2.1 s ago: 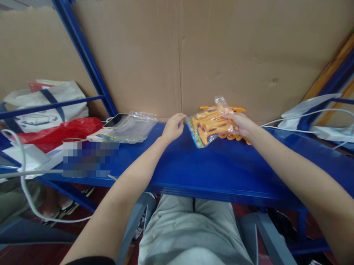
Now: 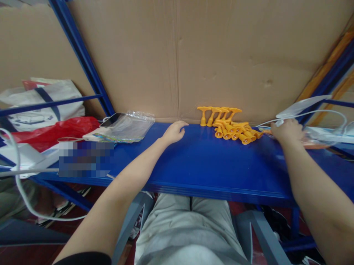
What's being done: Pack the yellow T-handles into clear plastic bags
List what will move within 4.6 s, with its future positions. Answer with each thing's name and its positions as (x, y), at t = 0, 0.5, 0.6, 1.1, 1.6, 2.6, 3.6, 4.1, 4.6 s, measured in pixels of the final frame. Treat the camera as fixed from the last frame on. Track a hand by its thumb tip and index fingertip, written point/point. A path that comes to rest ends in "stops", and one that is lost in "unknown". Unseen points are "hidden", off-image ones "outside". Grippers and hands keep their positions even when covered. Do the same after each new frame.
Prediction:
clear plastic bag with colorful header: (124, 127) (124, 127) (124, 127) (124, 127) (126, 127) (141, 126) (185, 131) (185, 132) (183, 130)
left hand: (183, 129)/(189, 126) (171, 130)/(173, 125) (165, 129)/(164, 124) (157, 133)/(150, 129) (156, 133)/(150, 130) (161, 127)/(166, 121) (181, 138)/(186, 139) (182, 137)/(184, 134) (180, 135)/(179, 130)
right hand: (271, 121)/(283, 121) (226, 133)/(222, 125) (222, 137)/(217, 129) (221, 140)/(216, 131) (221, 140)/(216, 131) (221, 140)/(217, 132) (221, 137)/(216, 133) (220, 137)/(216, 133) (218, 138)/(216, 139)

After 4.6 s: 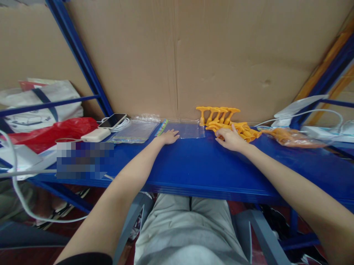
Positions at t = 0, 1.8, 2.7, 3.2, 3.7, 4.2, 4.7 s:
clear plastic bag with colorful header: (182, 130) (181, 131) (185, 132) (186, 132) (187, 132) (190, 133) (194, 133)
yellow T-handle: (216, 128) hidden (208, 133) (204, 134) (202, 137) (202, 135) (197, 137)
left hand: (179, 135)/(178, 131) (179, 135)/(178, 131) (180, 138)/(180, 133) (181, 139)/(181, 134) (167, 133)/(164, 131) (169, 131)/(167, 129) (171, 133)/(174, 131)

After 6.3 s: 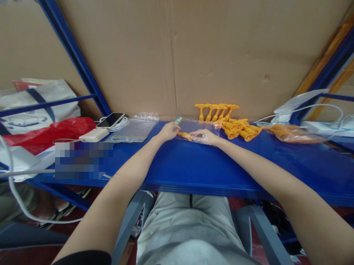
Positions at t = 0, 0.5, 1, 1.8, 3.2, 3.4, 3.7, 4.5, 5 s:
clear plastic bag with colorful header: (194, 130) (192, 131) (192, 131) (182, 131) (183, 131) (189, 135) (189, 135) (194, 135) (200, 138)
yellow T-handle: (183, 135) (185, 136) (185, 135) (175, 133) (174, 134) (179, 136) (179, 137) (182, 137) (188, 141)
yellow T-handle: hidden hidden hidden hidden (205, 135) (202, 133) (198, 133) stops
left hand: (177, 130)/(181, 130) (184, 130)/(187, 131) (187, 131)/(189, 134) (175, 129)/(174, 133) (176, 128)/(178, 132) (181, 132)/(183, 130) (184, 133)/(185, 131) (178, 131)/(178, 129) (188, 135)/(193, 131)
right hand: (191, 138)/(187, 136) (191, 136)/(194, 138) (191, 136)/(192, 138) (215, 125)/(214, 129) (202, 132)/(207, 136) (201, 132)/(203, 135) (197, 133)/(195, 130) stops

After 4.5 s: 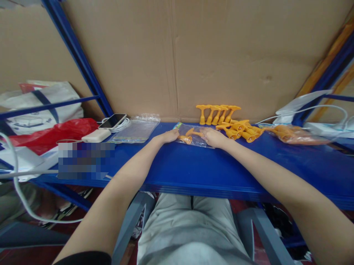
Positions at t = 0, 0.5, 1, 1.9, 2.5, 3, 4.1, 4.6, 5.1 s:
clear plastic bag with colorful header: (195, 136) (202, 140) (202, 139) (201, 139) (199, 138) (186, 134) (192, 136) (189, 135) (185, 135)
yellow T-handle: (183, 138) (189, 142) (190, 142) (190, 142) (188, 141) (179, 138) (177, 139) (176, 138) (172, 139)
yellow T-handle: (197, 133) (197, 133) (196, 133) (196, 131) (193, 131) (184, 130) (185, 131) (183, 130) (180, 131)
left hand: (179, 132)/(179, 130) (189, 136)/(194, 132) (188, 135)/(193, 130) (186, 136)/(188, 130) (183, 133)/(180, 135) (175, 132)/(173, 133) (182, 132)/(185, 129) (179, 132)/(183, 129) (177, 129)/(179, 132)

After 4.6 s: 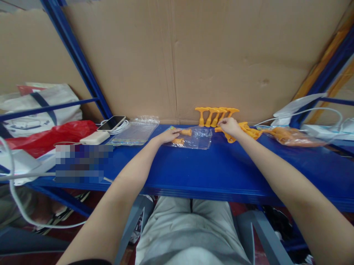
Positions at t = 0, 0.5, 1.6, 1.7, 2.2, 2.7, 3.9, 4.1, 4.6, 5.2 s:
yellow T-handle: (226, 134) (221, 138) (206, 134) (204, 136) (202, 134) (201, 138) (189, 137) (188, 136) stops
left hand: (179, 134)/(183, 131) (177, 131)/(179, 134) (176, 130)/(179, 134) (177, 130)/(179, 132) (182, 130)/(182, 132) (182, 130)/(182, 135) (176, 125)/(176, 126) (178, 126)/(178, 127) (178, 127)/(180, 127) (182, 133)/(182, 135)
right hand: (221, 124)/(217, 125) (223, 133)/(218, 134) (209, 136)/(208, 135) (207, 136)/(206, 136) (206, 134)/(206, 133) (202, 138)/(203, 138) (200, 136)/(200, 142) (196, 138)/(199, 141) (193, 141)/(197, 137) (193, 141)/(188, 140)

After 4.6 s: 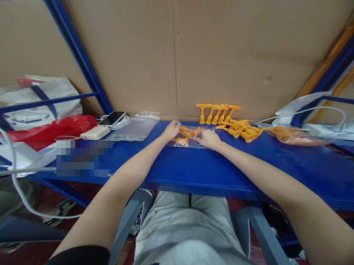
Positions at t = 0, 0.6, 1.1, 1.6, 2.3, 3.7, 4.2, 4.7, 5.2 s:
yellow T-handle: (228, 130) (228, 130) (228, 130) (228, 130) (227, 129) (207, 131) (197, 133) (191, 134) (187, 133)
left hand: (179, 123)/(180, 124) (182, 130)/(182, 132) (183, 128)/(184, 132) (183, 130)/(184, 133) (184, 131)/(182, 133) (181, 130)/(179, 132) (184, 126)/(183, 128) (176, 118)/(178, 122) (175, 124)/(175, 124)
right hand: (193, 137)/(197, 134) (193, 138)/(188, 137) (189, 141)/(185, 141) (192, 140)/(187, 142) (223, 130)/(223, 127) (210, 131)/(206, 133) (201, 135)/(198, 136) (201, 133)/(197, 132) (194, 139)/(195, 143)

